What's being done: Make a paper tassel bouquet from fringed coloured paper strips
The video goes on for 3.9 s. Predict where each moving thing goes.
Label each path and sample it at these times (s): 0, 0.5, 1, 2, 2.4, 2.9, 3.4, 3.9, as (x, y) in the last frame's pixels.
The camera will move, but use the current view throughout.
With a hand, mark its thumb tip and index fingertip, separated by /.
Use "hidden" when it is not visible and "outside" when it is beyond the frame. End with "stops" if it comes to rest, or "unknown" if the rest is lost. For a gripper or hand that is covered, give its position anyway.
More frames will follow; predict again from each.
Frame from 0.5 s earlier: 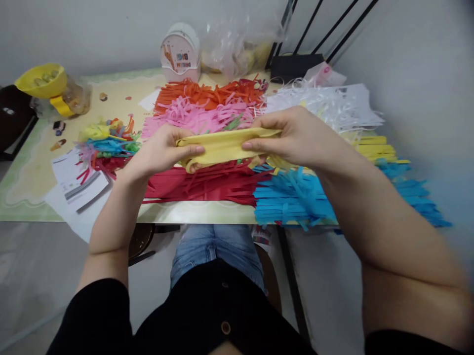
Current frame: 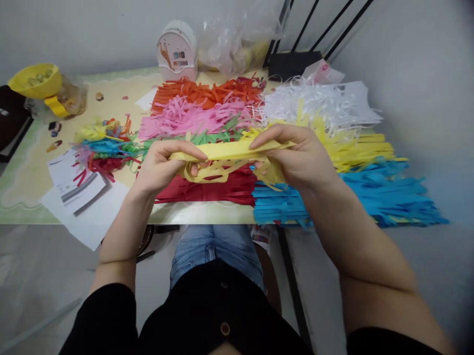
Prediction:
yellow fringed paper tassel: (226, 153) (226, 153) (225, 153) (222, 154) (223, 152) (221, 162) (221, 164) (216, 159)
left hand: (197, 161)/(202, 157) (192, 156)/(195, 161) (215, 161)/(188, 168) (203, 148)/(194, 160) (208, 155)/(198, 156) (205, 151)/(201, 154) (211, 175)/(209, 177) (216, 178)/(224, 180)
right hand: (247, 151)/(247, 151) (255, 157)/(254, 161) (246, 156)/(259, 158) (250, 143)/(244, 148) (247, 150)/(240, 145) (244, 154)/(241, 150) (245, 177)/(234, 183) (233, 180)/(226, 180)

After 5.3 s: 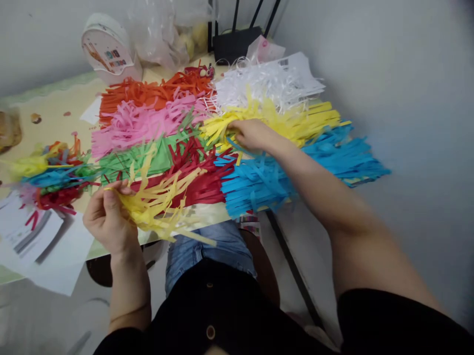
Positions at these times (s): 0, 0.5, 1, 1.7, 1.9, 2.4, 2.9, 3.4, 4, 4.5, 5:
yellow fringed paper tassel: (152, 202) (153, 206) (160, 207) (169, 197) (184, 198) (169, 205) (162, 207) (167, 205) (162, 205) (161, 208) (158, 207)
left hand: (113, 188)/(119, 187) (116, 192)/(122, 190) (128, 194)/(135, 189) (159, 182)/(158, 178) (185, 176)/(183, 174) (163, 185)/(167, 181) (162, 190)/(164, 188) (162, 185)/(163, 187) (160, 186)/(161, 190) (152, 187)/(152, 186) (152, 192)/(151, 188)
right hand: (238, 134)/(228, 130) (240, 151)/(237, 150) (241, 154)/(239, 153) (240, 146)/(238, 141) (204, 162)/(206, 156) (161, 183)/(160, 182) (151, 190)/(171, 190) (150, 186)/(175, 188) (151, 186)/(174, 187) (147, 187)/(155, 181) (143, 190)/(155, 182)

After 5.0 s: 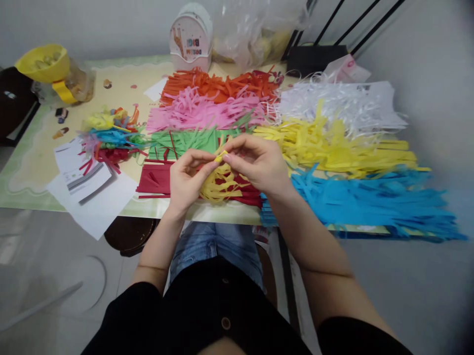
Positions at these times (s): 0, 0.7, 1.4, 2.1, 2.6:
yellow fringed paper tassel: (218, 180) (214, 217) (94, 211) (172, 178) (113, 136)
left hand: (224, 163)/(214, 162) (215, 192)/(213, 196) (171, 185)/(170, 182) (169, 175)/(170, 173) (147, 142)/(140, 131)
right hand: (215, 159)/(218, 157) (213, 191)/(212, 191) (232, 166)/(227, 157) (235, 164)/(231, 159) (338, 103)/(350, 115)

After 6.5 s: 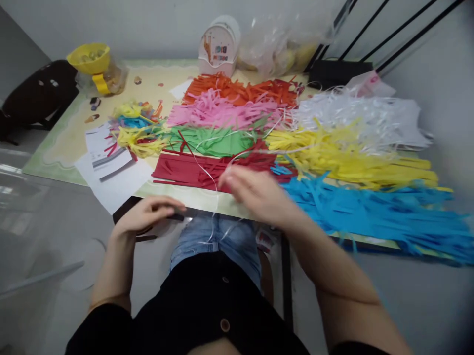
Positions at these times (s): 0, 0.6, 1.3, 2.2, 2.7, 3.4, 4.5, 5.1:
thin white ribbon with needle: (217, 192) (208, 169) (210, 164) (221, 166) (220, 170) (221, 166) (204, 171) (211, 159)
left hand: (183, 212)/(191, 210) (180, 138)/(176, 153) (220, 129)/(217, 142) (228, 137)/(227, 148) (233, 137)/(222, 150) (235, 143)/(223, 157) (198, 139)/(201, 150) (176, 127)/(177, 129)
right hand: (222, 178)/(217, 190) (221, 189)/(223, 194) (245, 155)/(242, 155) (267, 120)/(273, 121) (234, 146)/(230, 139) (234, 133)/(237, 137) (198, 126)/(205, 134) (200, 126)/(205, 135)

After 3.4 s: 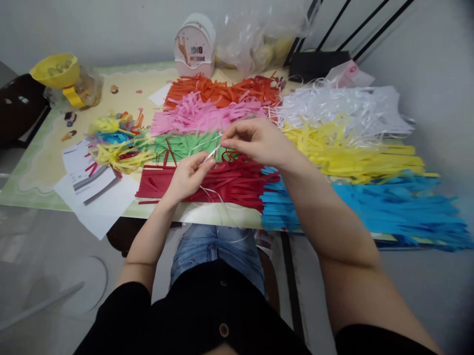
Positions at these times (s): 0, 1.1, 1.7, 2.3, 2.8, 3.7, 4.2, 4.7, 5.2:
thin white ribbon with needle: (208, 182) (192, 189) (198, 175) (205, 167) (204, 176) (196, 176) (191, 175) (192, 178) (192, 182)
orange paper tassel: hidden hidden hidden hidden hidden (92, 119) (86, 143) (92, 153) (95, 155)
left hand: (220, 159)/(210, 171) (181, 155)/(187, 164) (158, 140)/(160, 142) (184, 186)/(182, 191) (129, 151)/(129, 156) (50, 90)/(55, 93) (146, 132)/(147, 139) (145, 140)/(152, 135) (149, 141)/(152, 134)
right hand: (217, 147)/(222, 149) (176, 147)/(187, 151) (180, 143)/(189, 148) (211, 101)/(211, 104) (190, 145)/(191, 144) unknown

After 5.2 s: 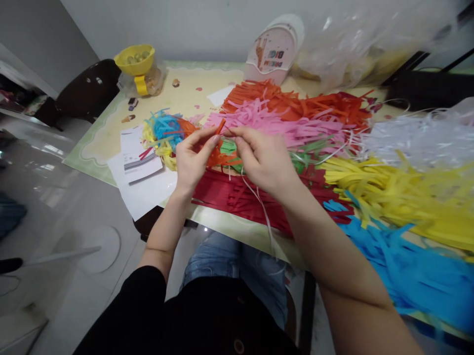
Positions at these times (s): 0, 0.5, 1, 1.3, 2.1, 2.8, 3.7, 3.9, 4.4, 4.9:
orange paper tassel: (217, 151) (230, 155) (225, 163) (218, 176) stops
blue paper tassel: (166, 126) (166, 126) (166, 126) (171, 131) (161, 125) (183, 129) (215, 158) (214, 159) (234, 150) (229, 154)
left hand: (219, 138)/(220, 130) (227, 142)/(228, 137) (233, 169)/(231, 170) (172, 121)/(175, 122) (185, 138)/(188, 136) (174, 144)/(171, 142) (211, 119)/(215, 115) (210, 122)/(215, 115) (221, 132)/(223, 129) (221, 134)/(218, 128)
right hand: (229, 138)/(221, 142) (226, 137)/(224, 124) (260, 116)/(260, 124) (271, 113)/(269, 123) (240, 125)/(239, 133) (210, 106)/(211, 113) (227, 113)/(228, 126) (227, 131)/(221, 142) (234, 118)/(238, 129) (222, 135)/(234, 145)

